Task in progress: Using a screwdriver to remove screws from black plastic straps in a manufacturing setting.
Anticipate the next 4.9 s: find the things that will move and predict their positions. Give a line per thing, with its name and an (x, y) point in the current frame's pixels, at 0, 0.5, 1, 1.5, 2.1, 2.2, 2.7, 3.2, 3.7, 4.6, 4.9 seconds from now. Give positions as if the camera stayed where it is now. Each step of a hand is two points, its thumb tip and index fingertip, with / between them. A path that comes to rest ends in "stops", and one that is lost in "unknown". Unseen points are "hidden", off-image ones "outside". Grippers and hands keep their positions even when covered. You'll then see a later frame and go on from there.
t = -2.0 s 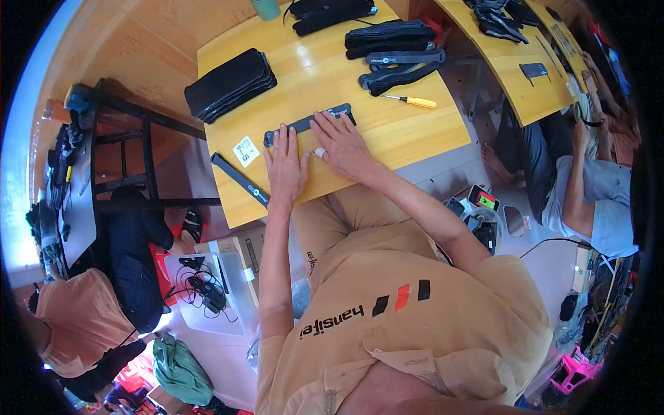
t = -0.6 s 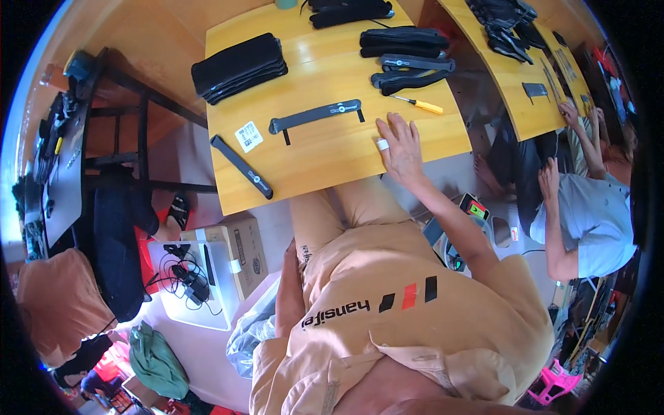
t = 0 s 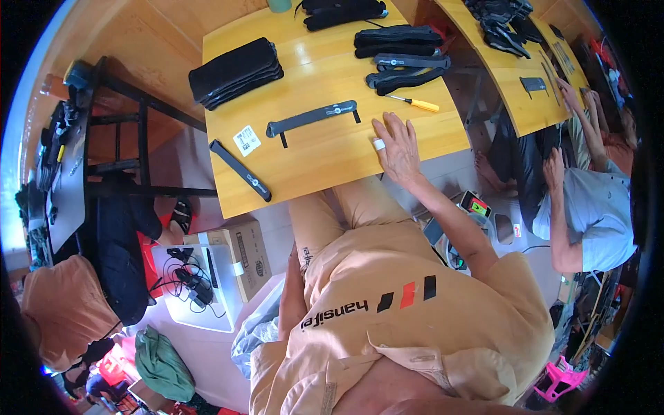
yellow-handled screwdriver: (416, 103) (412, 102) (417, 116) (312, 204) (328, 175) (332, 191) (315, 215) (308, 216) (310, 213) (309, 205) (309, 202)
bundle of dark gray straps: (240, 170) (240, 170) (237, 175) (254, 184) (248, 179) (238, 186) (220, 196) (210, 205) (205, 210) (204, 224) (205, 206)
left hand: (287, 232)/(294, 241) (225, 208)/(233, 215) (249, 175)/(237, 183) (275, 180)/(270, 186) (279, 183)/(285, 176) (266, 187)/(274, 178) (258, 201)/(259, 191) (256, 205)/(250, 193) (260, 205)/(248, 193) (276, 197)/(260, 186) (273, 192)/(261, 182)
right hand: (378, 141)/(380, 121) (424, 111)/(420, 95) (427, 130)/(419, 113) (304, 215)/(293, 195) (318, 190)/(302, 175) (328, 185)/(308, 171) (334, 213)/(303, 202) (326, 213)/(286, 202) (327, 211)/(286, 198) (328, 203)/(287, 187) (324, 205)/(286, 183)

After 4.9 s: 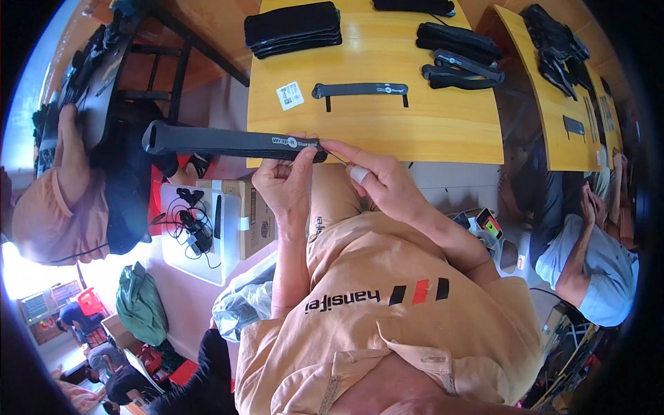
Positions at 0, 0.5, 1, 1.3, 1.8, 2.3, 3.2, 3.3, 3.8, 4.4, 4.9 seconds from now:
yellow-handled screwdriver: (347, 165) (346, 167) (349, 175) (351, 175) (358, 177) (356, 172) (357, 171) (358, 170) (359, 170) (364, 172) (420, 122)
bundle of dark gray straps: (237, 144) (247, 138) (255, 128) (260, 126) (263, 125) (253, 130) (263, 117) (266, 117) (269, 114) (283, 115) (270, 122)
left hand: (311, 147)/(301, 134) (309, 148)/(307, 137) (322, 157)/(320, 149) (322, 159)/(323, 151) (327, 160)/(327, 154) (325, 158)/(322, 150) (327, 156)/(328, 148) (328, 156)/(329, 150) (329, 153)/(331, 149) (324, 156)/(330, 152) (313, 153)/(320, 150)
right hand: (359, 174)/(328, 141) (364, 174)/(329, 145) (367, 179)/(333, 147) (361, 182)/(332, 149) (374, 182)/(339, 152) (365, 179)/(334, 147) (366, 179)/(341, 148) (369, 180)/(344, 148) (365, 172)/(339, 144) (370, 182)/(338, 156) (420, 144)/(414, 122)

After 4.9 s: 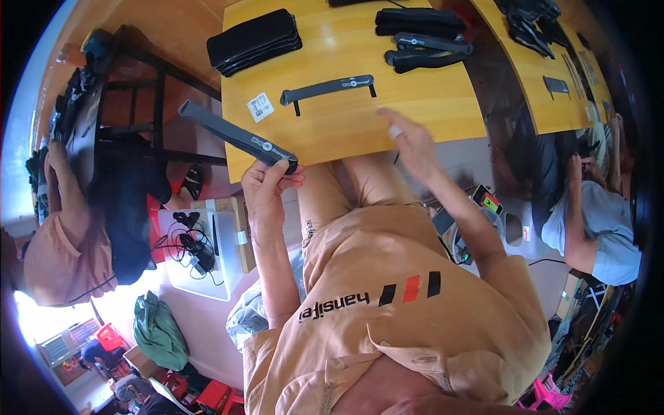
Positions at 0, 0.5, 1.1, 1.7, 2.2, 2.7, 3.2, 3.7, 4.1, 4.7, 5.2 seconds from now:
yellow-handled screwdriver: (381, 114) (415, 82) (426, 84) stops
bundle of dark gray straps: (239, 138) (252, 141) (281, 130) (303, 136) (312, 149) (320, 136) (337, 148) (329, 152) (328, 226) (252, 129) (252, 132)
single dark gray strap with white logo: hidden hidden hidden hidden hidden hidden (351, 178) (343, 174) (500, 32) (453, 37) (446, 42)
left hand: (284, 160)/(291, 156) (292, 167)/(301, 164) (320, 178)/(326, 175) (332, 200)/(338, 195) (337, 191)/(345, 188) (336, 178)/(344, 183) (336, 203)/(343, 214) (333, 185)/(342, 205) (302, 259)/(298, 272) (268, 144)/(259, 143) (267, 143)/(254, 147)
right hand: (393, 132)/(383, 111) (425, 84)/(417, 71) (350, 178)/(342, 171) (351, 202)/(351, 204) (358, 179)/(363, 191) (355, 188)/(353, 187) (365, 153)/(377, 173) (359, 144)/(365, 170) (537, 52)/(540, 69) (480, 69)/(473, 59) (483, 71)/(474, 53)

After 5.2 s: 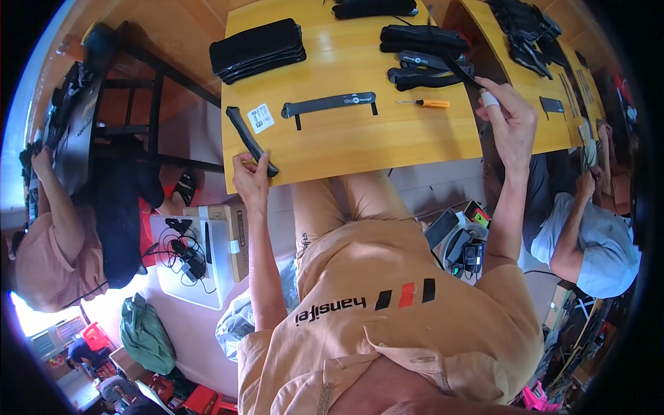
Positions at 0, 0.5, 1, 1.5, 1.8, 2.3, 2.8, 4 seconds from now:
single dark gray strap with white logo: (452, 66) (389, 173) (356, 167) (334, 130) (331, 117) stops
left hand: (266, 155)/(252, 158) (347, 165)/(338, 138) (324, 188)/(329, 176) (288, 141)/(289, 138) (288, 123)/(287, 123) stops
right hand: (486, 97)/(478, 79) (410, 168)/(394, 160) (405, 140)/(399, 135) (389, 122)/(385, 118) (380, 109)/(377, 103) stops

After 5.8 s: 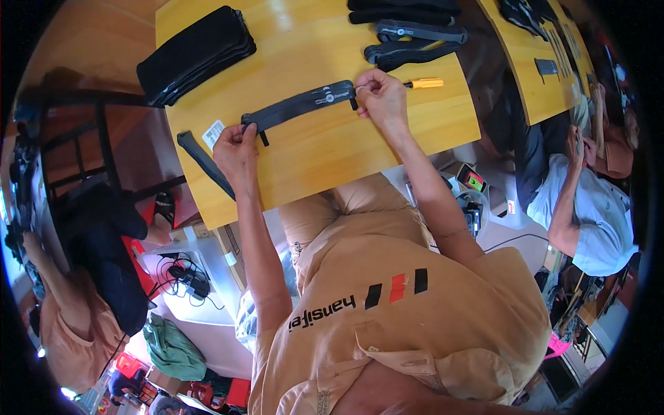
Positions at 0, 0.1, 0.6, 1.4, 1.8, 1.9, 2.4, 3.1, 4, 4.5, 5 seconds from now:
yellow-handled screwdriver: (418, 84) (418, 84) (418, 84) (418, 84) (418, 84) (418, 84) (418, 84) (418, 84) (374, 153) (359, 193) (340, 241)
bundle of dark gray straps: (209, 167) (209, 167) (209, 167) (209, 167) (209, 167) (209, 167) (209, 167) (211, 168) (222, 205) (219, 220) (221, 219)
left hand: (251, 125)/(247, 131) (251, 125)/(247, 130) (250, 123)/(248, 130) (245, 128)/(233, 129) (327, 135)/(304, 102) (325, 134)/(304, 101) (283, 140)/(255, 114) (231, 182)/(230, 188) (233, 232)/(254, 210) (253, 232)/(261, 219) (252, 229)/(260, 217)
right hand: (361, 90)/(357, 87) (363, 94)/(359, 88) (346, 115)/(339, 90) (344, 113)/(339, 88) (340, 124)/(331, 94) (337, 127)/(327, 98) (336, 124)/(329, 95) (342, 121)/(335, 94) (380, 163)/(364, 143) (355, 239)/(314, 238) (354, 237)/(308, 240)

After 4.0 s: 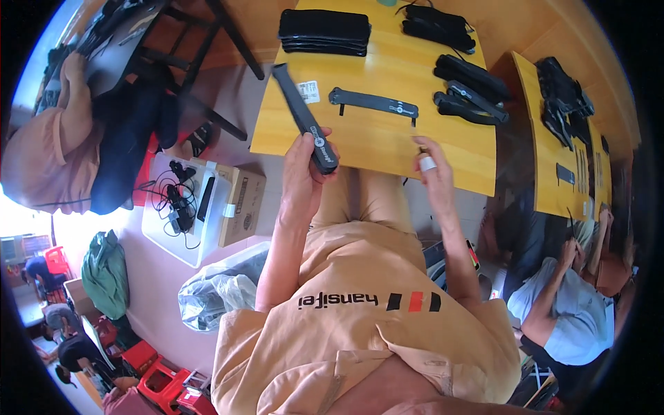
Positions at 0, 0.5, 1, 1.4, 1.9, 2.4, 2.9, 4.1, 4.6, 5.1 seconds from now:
yellow-handled screwdriver: (422, 153) (406, 164) (383, 180) (389, 178) hidden hidden hidden hidden (368, 174) hidden
bundle of dark gray straps: (304, 117) (299, 121) (298, 124) (295, 125) (303, 105) (292, 119) (286, 122) (301, 104) (294, 108) (318, 111)
left hand: (305, 133)/(328, 132) (327, 135)/(334, 135) (325, 135)/(332, 136) (328, 136)/(332, 136) (339, 139)/(329, 139) (328, 139)/(336, 143) (329, 144)/(337, 146) (343, 144)/(344, 153) (347, 150)/(350, 165) (352, 151)/(352, 170)
right hand: (423, 161)/(418, 144) (391, 191)/(372, 160) (388, 193)/(365, 161) (393, 190)/(368, 162) (383, 197)/(361, 165) (380, 199)/(361, 164) (379, 192)/(360, 162) (381, 182)/(362, 154) (376, 181)/(361, 152) (391, 189)/(367, 159)

